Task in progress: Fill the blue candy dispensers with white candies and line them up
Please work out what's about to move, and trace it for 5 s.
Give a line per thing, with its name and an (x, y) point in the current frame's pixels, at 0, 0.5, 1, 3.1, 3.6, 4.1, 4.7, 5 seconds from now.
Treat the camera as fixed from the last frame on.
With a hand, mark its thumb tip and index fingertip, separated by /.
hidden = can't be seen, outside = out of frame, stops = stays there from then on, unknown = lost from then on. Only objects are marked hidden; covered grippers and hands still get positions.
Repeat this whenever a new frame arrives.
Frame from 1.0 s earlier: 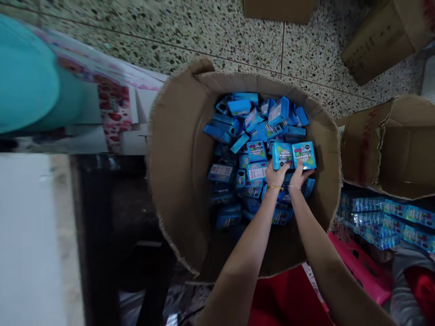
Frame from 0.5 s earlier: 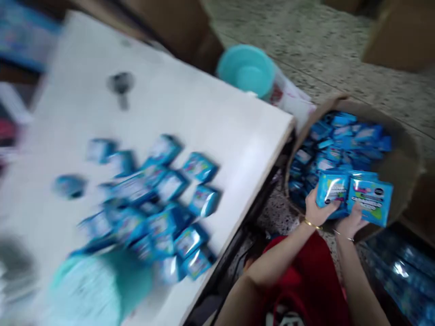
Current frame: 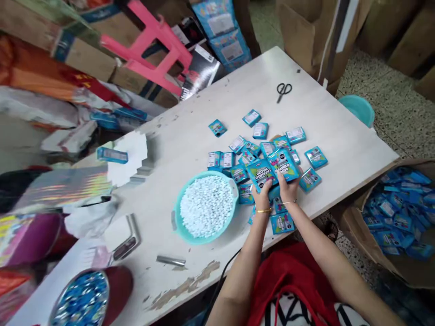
bunch of blue candy dispensers: (273, 170) (244, 172) (248, 193) hidden hidden hidden hidden hidden
narrow metal scoop: (171, 261) (171, 261) (171, 261) (95, 262) (161, 226) (128, 235) (104, 233) (117, 290)
blue candy dispenser: hidden hidden hidden (205, 182) (205, 185) (178, 207) (186, 207) (182, 202)
left hand: (272, 180)/(267, 176) (244, 182)/(243, 177) (229, 211)/(236, 203) (102, 255)/(109, 267) (166, 231)/(167, 236) (133, 236)/(141, 239) (108, 239)/(114, 240) (112, 304)/(118, 300)
right hand: (281, 173)/(294, 165) (250, 173)/(263, 162) (246, 193)/(253, 182) (192, 175)/(202, 173) (193, 178)/(203, 175) (168, 201)/(180, 197) (177, 199)/(189, 195) (174, 192)/(182, 191)

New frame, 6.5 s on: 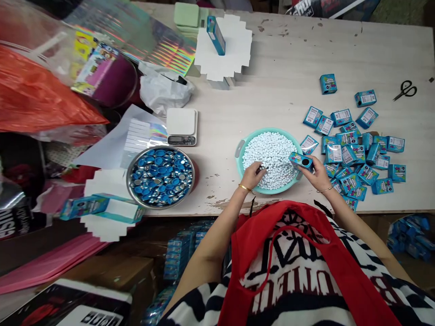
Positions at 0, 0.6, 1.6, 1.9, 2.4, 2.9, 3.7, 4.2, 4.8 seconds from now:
narrow metal scoop: (262, 168) (271, 164) (250, 166) (264, 160) (269, 163) (278, 162) (263, 165) (271, 163) (275, 158)
blue candy dispenser: (301, 161) (293, 159) (301, 155) (301, 153) (292, 158) (283, 162) (302, 154) (290, 157) (285, 159)
left hand: (265, 169)/(265, 165) (268, 168)/(270, 162) (245, 170)/(247, 169) (264, 167)/(268, 164) (261, 167)/(262, 161) (266, 163)/(269, 165) (263, 169)/(266, 165) (262, 167)/(264, 162) (260, 161)/(262, 162)
right hand: (299, 168)/(302, 158) (297, 167)/(292, 154) (300, 162)/(301, 150) (299, 161)/(301, 150) (297, 165)/(293, 153) (289, 169)/(281, 157) (300, 161)/(303, 151) (295, 166)/(290, 152) (288, 166)/(284, 154)

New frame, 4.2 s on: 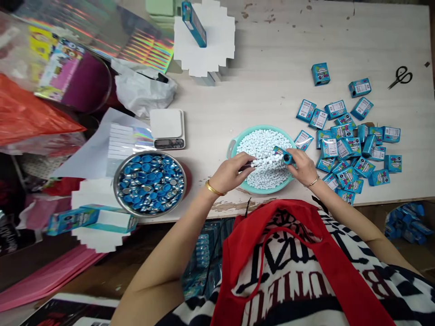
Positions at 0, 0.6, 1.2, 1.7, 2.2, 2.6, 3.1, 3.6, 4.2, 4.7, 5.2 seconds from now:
narrow metal scoop: (264, 163) (267, 159) (260, 161) (263, 162) (273, 160) (272, 159) (237, 97) (219, 92) (225, 130) (243, 149) (240, 177)
blue candy dispenser: (283, 156) (277, 158) (295, 151) (287, 155) (277, 162) (278, 165) (238, 106) (219, 97) stops
blue candy dispenser: (320, 73) (320, 73) (320, 73) (320, 73) (320, 73) (320, 73) (320, 73) (320, 73) (320, 73) (321, 76) (321, 106)
left hand: (254, 168)/(256, 162) (251, 164)/(253, 164) (260, 166)/(263, 162) (252, 168)/(256, 163) (255, 164)/(270, 153) (262, 174)/(263, 154) (233, 110)/(231, 101) (213, 98)/(213, 94) (223, 134)/(220, 129) (239, 157)/(240, 152) (234, 184)/(236, 181)
right hand: (290, 164)/(284, 150) (282, 165)/(277, 153) (293, 159)/(295, 147) (292, 163)/(288, 151) (282, 168)/(274, 156) (279, 170)/(275, 159) (300, 115)/(304, 112) (272, 72)/(271, 65) (267, 120)/(261, 113) (313, 63)/(319, 76) (316, 94)/(323, 98)

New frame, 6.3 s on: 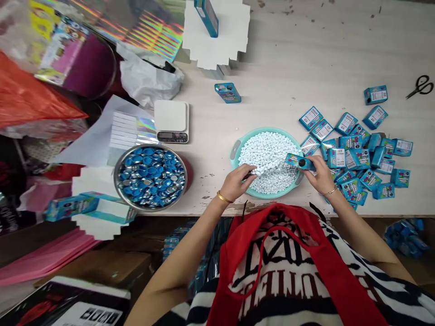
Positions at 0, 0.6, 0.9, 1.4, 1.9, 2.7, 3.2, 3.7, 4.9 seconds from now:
blue candy dispenser: (299, 162) (282, 167) (282, 167) (292, 162) (296, 161) (283, 168) (300, 160) (292, 164) (296, 161)
left hand: (256, 176)/(257, 170) (256, 174)/(257, 171) (255, 177)/(256, 179) (256, 172)/(257, 169) (256, 173)/(256, 168) (254, 179)/(256, 178) (261, 172)/(266, 167) (258, 177)/(259, 170) (261, 170)/(263, 167)
right hand: (303, 169)/(303, 159) (290, 172)/(283, 164) (288, 172)/(284, 163) (300, 169)/(297, 159) (301, 168)/(300, 159) (291, 174)/(286, 165) (302, 167)/(306, 158) (299, 171)/(296, 161) (300, 168)/(302, 158)

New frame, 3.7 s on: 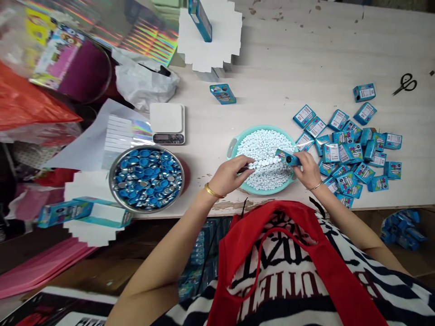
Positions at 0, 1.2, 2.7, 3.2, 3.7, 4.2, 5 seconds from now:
narrow metal scoop: (264, 163) (258, 164) (259, 167) (260, 167) (270, 165) (261, 114) (228, 136)
blue candy dispenser: (287, 158) (292, 154) (297, 153) (286, 159) (275, 164) (256, 123) (222, 104)
left hand: (254, 170)/(255, 164) (258, 168)/(259, 164) (258, 169)/(260, 166) (251, 173)/(253, 168) (254, 170)/(255, 172) (250, 127)/(251, 117) (228, 143)/(228, 142)
right hand: (294, 165)/(291, 155) (296, 161)/(297, 152) (298, 161)/(302, 151) (291, 165)/(290, 155) (282, 171)/(279, 161) (286, 127)/(294, 113) (315, 114)/(306, 111)

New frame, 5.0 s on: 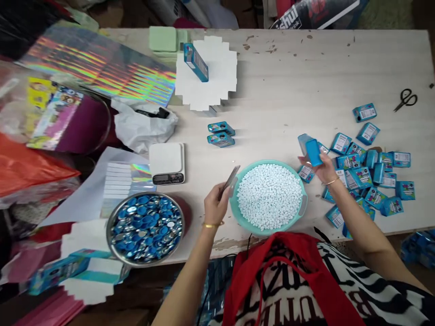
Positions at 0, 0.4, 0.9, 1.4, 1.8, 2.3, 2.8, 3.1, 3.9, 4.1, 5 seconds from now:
narrow metal scoop: (230, 179) (255, 213) (288, 227) (249, 239) (264, 207) (268, 209) (270, 218) (280, 224) (263, 205) (269, 209) (248, 212)
blue candy dispenser: (311, 150) (295, 223) (291, 242) (316, 220) (288, 212) (302, 208) (286, 211) (283, 212) (302, 205) (301, 206) (295, 208)
left hand: (231, 187)/(231, 184) (256, 232)/(262, 225) (295, 244)/(283, 237) (248, 245)/(247, 242) (269, 211)/(270, 210) (262, 216)/(261, 208) (264, 227)/(265, 216) (265, 229)/(269, 225) (267, 207)/(266, 204) (263, 217)/(261, 212) (241, 222)/(238, 218)
right hand: (320, 154)/(310, 145) (301, 243)/(297, 201) (298, 257)/(302, 204) (319, 211)/(314, 207) (288, 202)/(286, 199) (301, 217)/(303, 202) (293, 216)/(283, 205) (291, 215)/(282, 205) (301, 211)/(303, 197) (302, 211)/(301, 199) (298, 214)/(295, 201)

